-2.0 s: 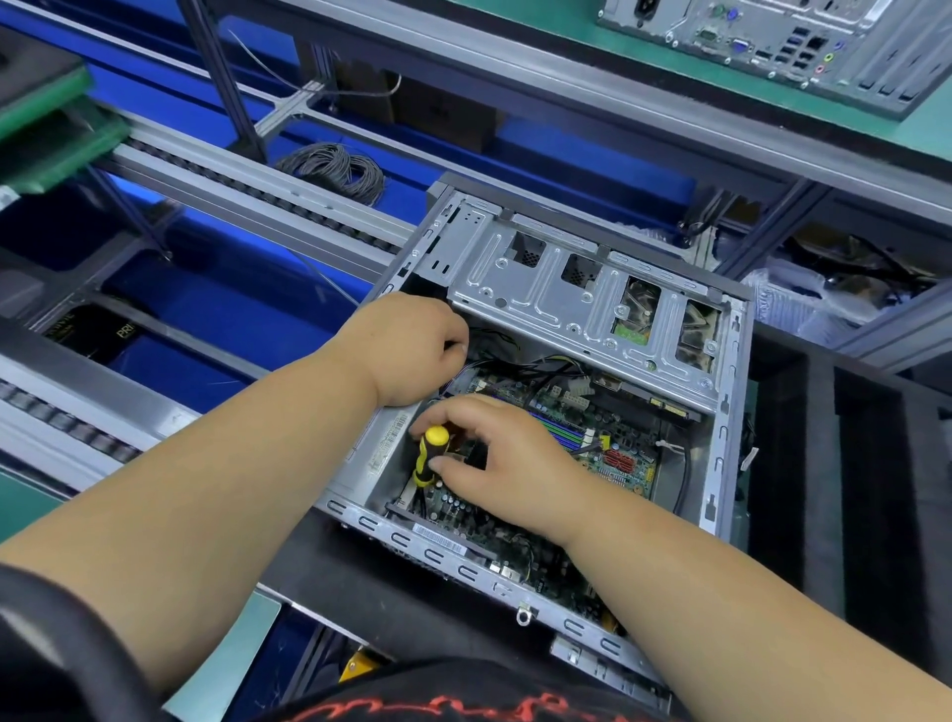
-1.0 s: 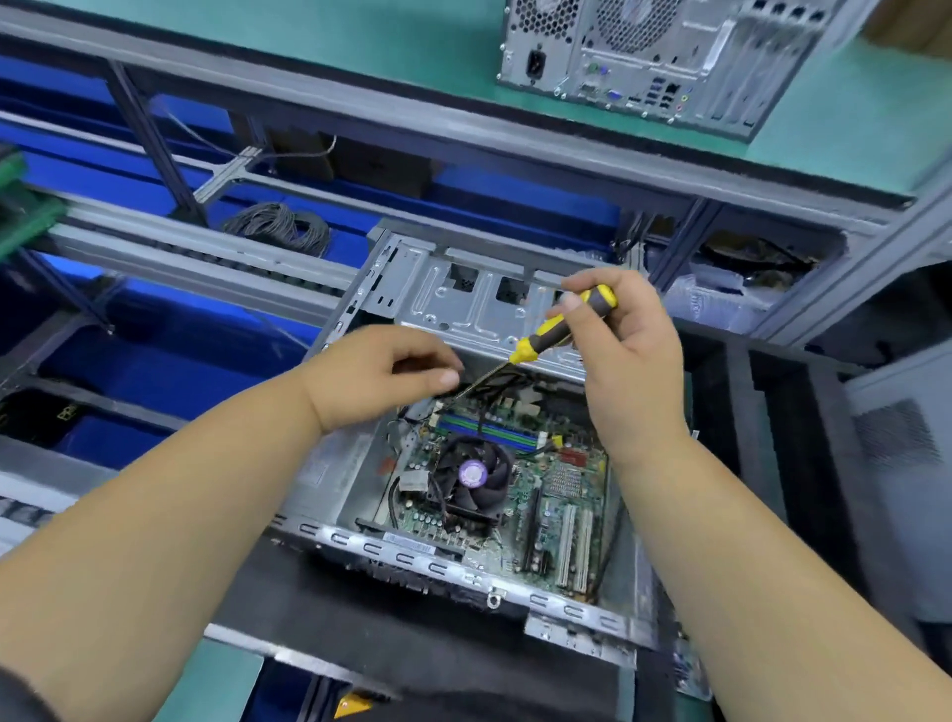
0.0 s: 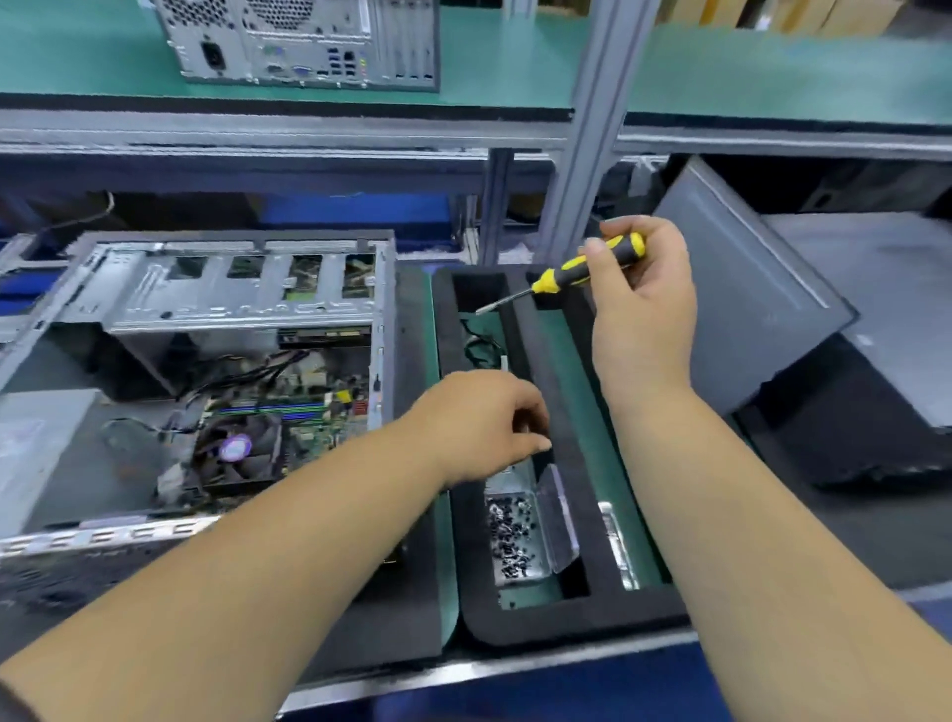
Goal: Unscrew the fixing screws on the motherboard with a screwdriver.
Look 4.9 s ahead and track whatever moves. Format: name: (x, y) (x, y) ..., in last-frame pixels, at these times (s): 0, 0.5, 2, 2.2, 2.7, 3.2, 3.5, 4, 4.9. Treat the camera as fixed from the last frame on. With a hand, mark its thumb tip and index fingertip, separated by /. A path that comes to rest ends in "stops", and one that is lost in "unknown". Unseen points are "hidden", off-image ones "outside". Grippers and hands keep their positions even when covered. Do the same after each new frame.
yellow and black screwdriver: (561, 275) (417, 292) (282, 490) (283, 496) (283, 489) (286, 490) (287, 495) (284, 497) (287, 503)
left hand: (552, 434)/(547, 420) (367, 375)/(358, 393) (233, 454)/(233, 400) (237, 455)/(232, 403) (241, 450)/(234, 406) (240, 452)/(234, 407) (241, 453)/(233, 407) (244, 452)/(236, 406) (250, 455)/(235, 407)
right hand: (597, 243)/(602, 232) (437, 252)/(446, 249) (283, 503)/(252, 499) (285, 508)/(252, 506) (283, 502)/(255, 500) (285, 502)/(258, 500) (287, 496)/(256, 506) (288, 483)/(262, 494) (290, 495)/(267, 504)

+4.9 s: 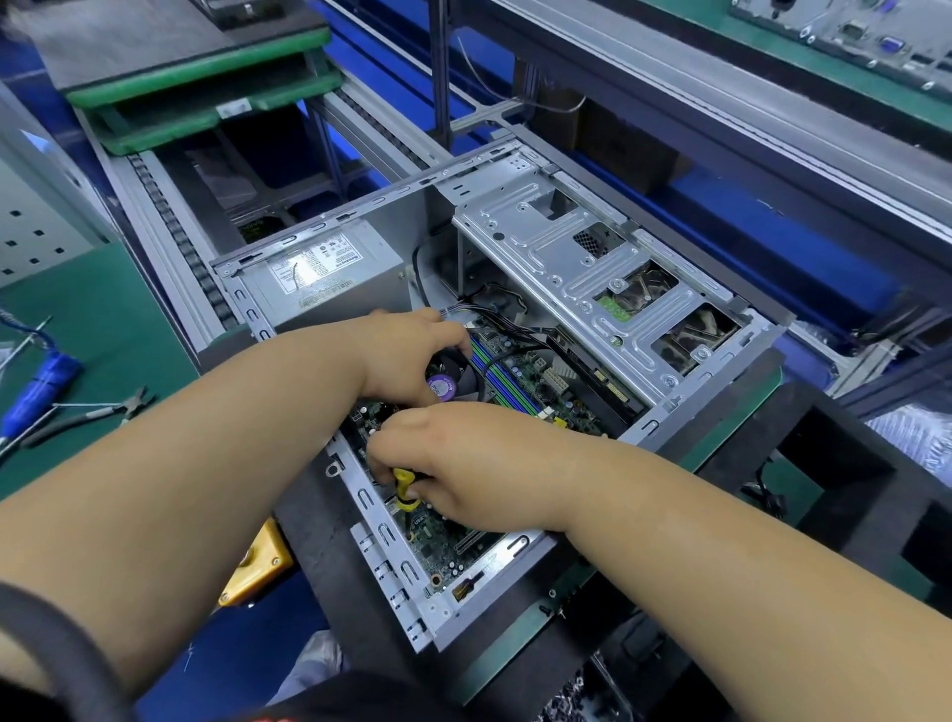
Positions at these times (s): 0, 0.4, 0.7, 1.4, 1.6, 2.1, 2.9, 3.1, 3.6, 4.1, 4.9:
left hand: (442, 402)/(472, 351) (440, 390)/(473, 350) (440, 388)/(473, 350) (434, 397)/(471, 353) (441, 383)/(475, 351) stops
right hand: (415, 486)/(394, 472) (400, 493)/(403, 446) (425, 475)/(388, 469) (395, 480)/(391, 439) (399, 478)/(387, 455) (401, 480)/(402, 444) (438, 464)/(391, 459) (390, 474)/(383, 447) (423, 469)/(387, 457) (419, 468)/(382, 448) (403, 459)/(397, 444)

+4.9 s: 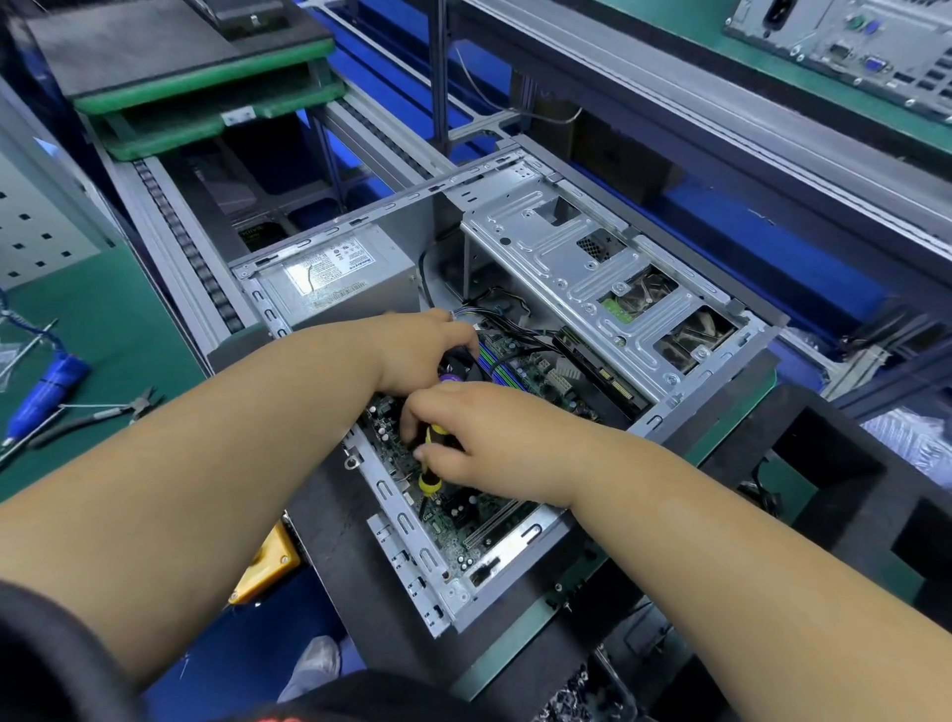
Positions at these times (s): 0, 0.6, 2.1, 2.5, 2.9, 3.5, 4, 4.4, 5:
yellow and black screwdriver: (431, 470) (440, 469) (520, 372) (558, 318) (637, 296) (814, 372) (535, 368) (457, 456) (447, 495)
left hand: (448, 386)/(478, 353) (447, 391)/(479, 352) (470, 349)/(474, 336) (501, 356)/(503, 365) (509, 349)/(493, 376) (697, 646)/(702, 609) (490, 395)/(478, 397) (465, 359)/(480, 345) (469, 374)/(469, 343)
right hand: (417, 453)/(411, 439) (410, 445)/(437, 429) (532, 349)/(520, 326) (592, 288)/(584, 275) (693, 269)/(691, 265) (904, 349)/(909, 350) (540, 338)/(546, 346) (456, 435)/(443, 434) (440, 486)/(433, 486)

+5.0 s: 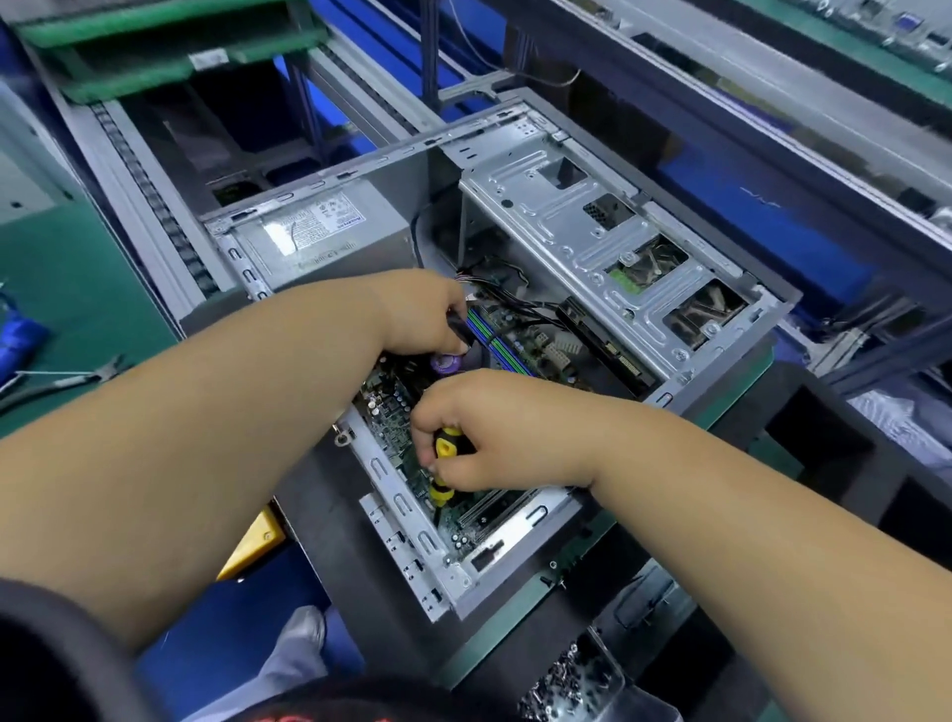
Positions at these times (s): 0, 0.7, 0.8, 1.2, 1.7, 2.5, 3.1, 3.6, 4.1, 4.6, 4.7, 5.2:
yellow and black screwdriver: (443, 473) (446, 473) (447, 473) (444, 477) (446, 485) (450, 496) (451, 494) (446, 488) (448, 497) (444, 486) stops
right hand: (436, 464)/(428, 464) (438, 468)/(427, 466) (439, 469)/(430, 465) (445, 477)/(420, 463) (430, 491)/(424, 463) (466, 493)/(430, 489) (444, 496)/(443, 469) (449, 493)/(438, 470) (452, 506)/(420, 461) (414, 500)/(403, 459) (422, 489)/(407, 458) (415, 463)/(437, 462)

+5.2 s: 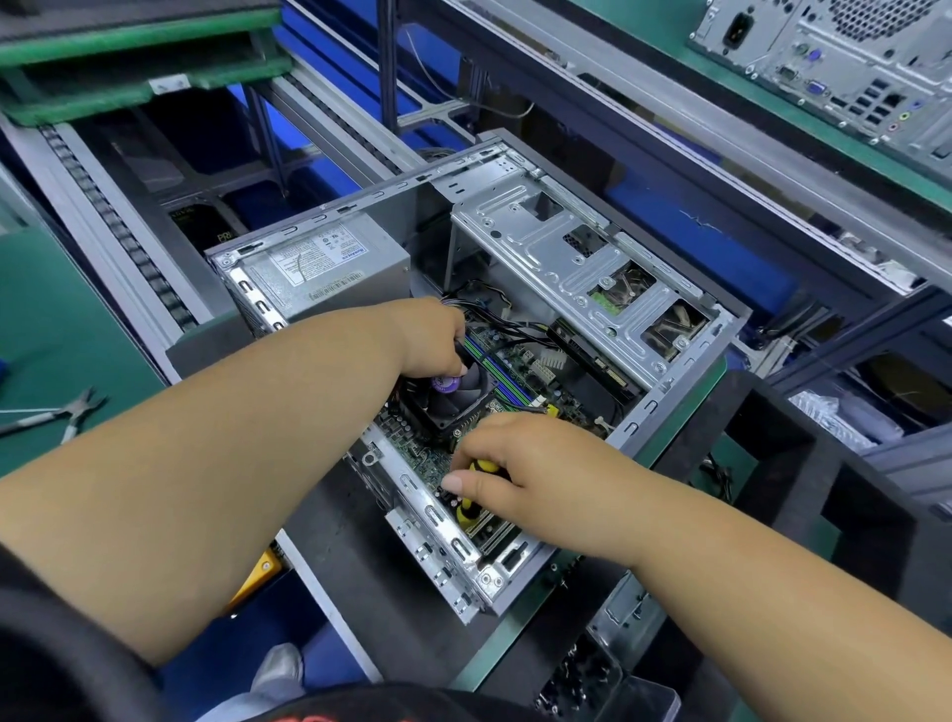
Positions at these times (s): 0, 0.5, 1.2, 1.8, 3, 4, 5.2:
right hand: (441, 477)/(455, 476) (466, 490)/(466, 475) (456, 483)/(452, 465) (443, 469)/(462, 462) (448, 475)/(468, 465) (461, 471)/(463, 463) (450, 514)/(471, 495)

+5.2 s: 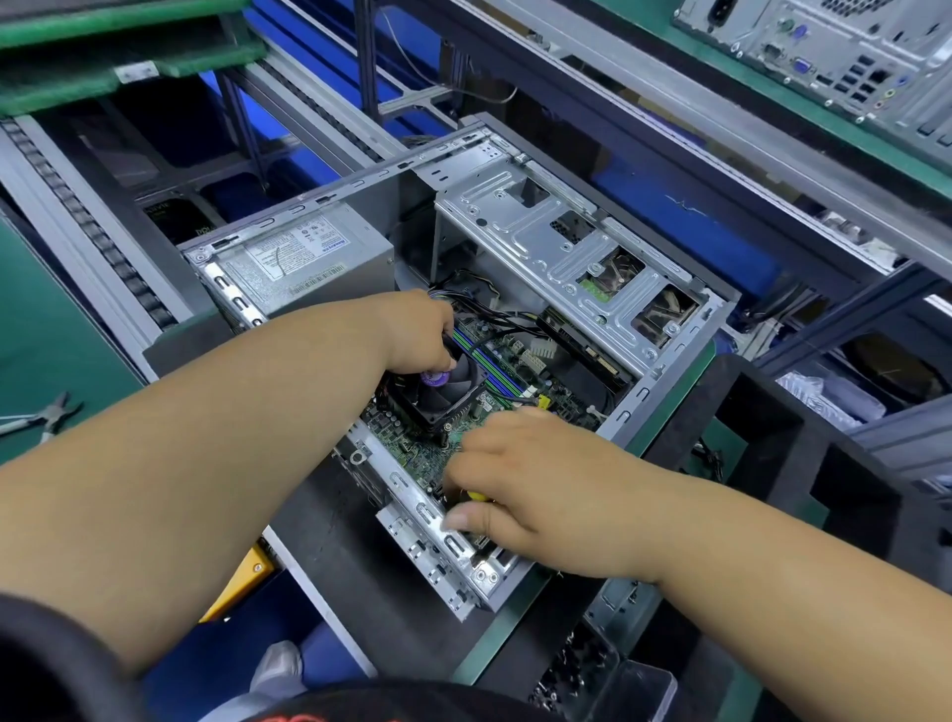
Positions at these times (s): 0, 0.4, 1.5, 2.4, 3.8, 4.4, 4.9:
yellow and black screwdriver: (474, 502) (465, 517) (467, 506) (471, 506) (660, 326) (879, 386) (860, 410)
left hand: (453, 360)/(450, 328) (453, 360)/(448, 327) (453, 360)/(449, 326) (451, 361)/(449, 329) (507, 302)/(516, 351) (661, 579)/(676, 580) (727, 605)/(741, 601)
right hand: (443, 511)/(463, 490) (453, 496)/(474, 485) (448, 488)/(456, 462) (436, 490)/(462, 473) (707, 292)/(714, 303) outside (939, 407)/(924, 417)

